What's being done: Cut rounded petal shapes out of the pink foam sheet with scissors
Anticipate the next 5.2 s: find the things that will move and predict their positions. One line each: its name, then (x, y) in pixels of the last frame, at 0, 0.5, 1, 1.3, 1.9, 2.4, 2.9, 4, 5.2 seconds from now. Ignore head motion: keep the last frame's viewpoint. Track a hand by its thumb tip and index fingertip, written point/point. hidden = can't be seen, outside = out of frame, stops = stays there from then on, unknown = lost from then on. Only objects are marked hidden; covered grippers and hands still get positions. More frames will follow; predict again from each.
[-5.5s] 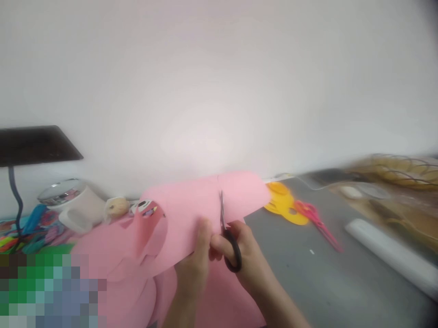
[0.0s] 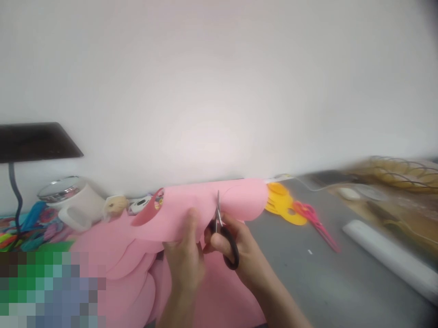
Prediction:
left hand: (202, 210)/(195, 214) (201, 210)/(187, 210) (201, 211)/(187, 212) (194, 208)/(185, 213) (204, 211)/(194, 220) (207, 215)/(190, 213) (205, 213)/(195, 212) (206, 213)/(194, 208) (208, 214)/(201, 217)
right hand: (204, 238)/(210, 238) (202, 236)/(211, 238) (202, 239)/(212, 236) (204, 238)/(208, 233) (197, 245)/(205, 234) (207, 241)/(205, 232) (201, 243)/(208, 234) (203, 244)/(211, 236) (202, 241)/(212, 238)

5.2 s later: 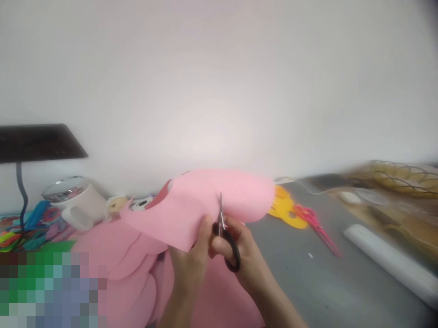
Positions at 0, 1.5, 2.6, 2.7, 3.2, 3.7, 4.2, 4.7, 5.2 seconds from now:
black-handled scissors: (222, 230) (219, 233) (217, 235) stops
left hand: (209, 215)/(203, 219) (206, 214)/(207, 240) (204, 212)/(203, 238) (204, 213)/(201, 239) (203, 212)/(196, 216) (204, 212)/(202, 224) (204, 213)/(200, 245) (203, 214)/(198, 225) (204, 215)/(203, 229)
right hand: (204, 242)/(213, 240) (201, 250)/(210, 241) (200, 252)/(208, 243) (199, 252)/(208, 244) (199, 257)/(205, 241) (200, 258)/(206, 244) (193, 258)/(201, 242) (200, 261)/(208, 242) (198, 259)/(207, 247)

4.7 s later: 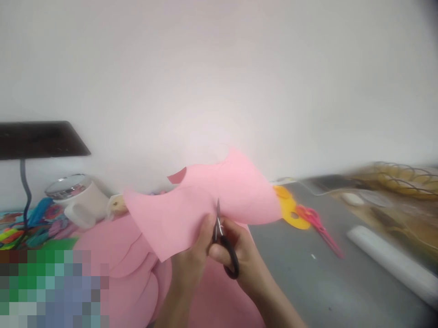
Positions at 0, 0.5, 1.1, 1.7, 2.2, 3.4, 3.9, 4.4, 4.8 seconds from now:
left hand: (206, 213)/(201, 224) (208, 214)/(206, 228) (206, 213)/(199, 215) (205, 213)/(198, 220) (206, 213)/(195, 211) (209, 214)/(206, 224) (208, 214)/(203, 224) stops
right hand: (205, 260)/(212, 241) (202, 258)/(210, 246) (200, 259)/(211, 243) (199, 256)/(209, 243) (202, 257)/(209, 242) (201, 254)/(209, 242) (196, 259)/(205, 240) (199, 261)/(207, 245) (194, 258)/(207, 246)

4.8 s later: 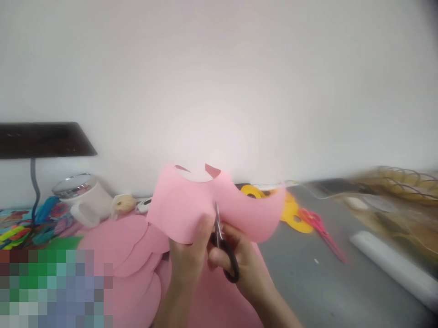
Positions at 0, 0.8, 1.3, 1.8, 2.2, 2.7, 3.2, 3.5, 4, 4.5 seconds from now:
left hand: (212, 216)/(205, 227) (213, 216)/(207, 220) (212, 217)/(206, 221) (214, 218)/(208, 229) (215, 219)/(210, 226) (213, 217)/(210, 229) (216, 219)/(211, 242) (212, 215)/(204, 228) (216, 219)/(208, 227) (216, 218)/(208, 231)
right hand: (199, 259)/(211, 247) (206, 262)/(214, 246) (208, 263)/(216, 245) (208, 261)/(216, 245) (210, 261)/(218, 245) (207, 261)/(216, 247) (204, 257)/(215, 250) (202, 257)/(211, 248) (208, 257)/(214, 245) (207, 257)/(217, 248)

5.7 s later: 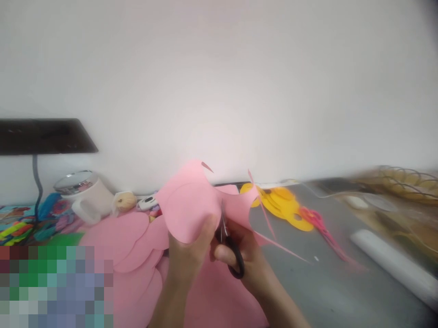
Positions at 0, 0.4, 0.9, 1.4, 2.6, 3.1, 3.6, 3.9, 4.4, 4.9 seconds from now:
left hand: (213, 213)/(209, 213) (213, 213)/(208, 219) (214, 213)/(210, 214) (213, 213)/(211, 219) (213, 215)/(210, 220) (213, 215)/(210, 217) (213, 211)/(204, 207) (210, 211)/(198, 199) (211, 213)/(200, 198) (210, 213)/(208, 211)
right hand: (211, 253)/(215, 243) (208, 254)/(215, 241) (210, 256)/(219, 242) (209, 256)/(218, 241) (208, 248)/(212, 237) (206, 248)/(218, 258) (207, 253)/(217, 232) (209, 254)/(217, 235) (206, 251)/(217, 241) (208, 251)/(217, 247)

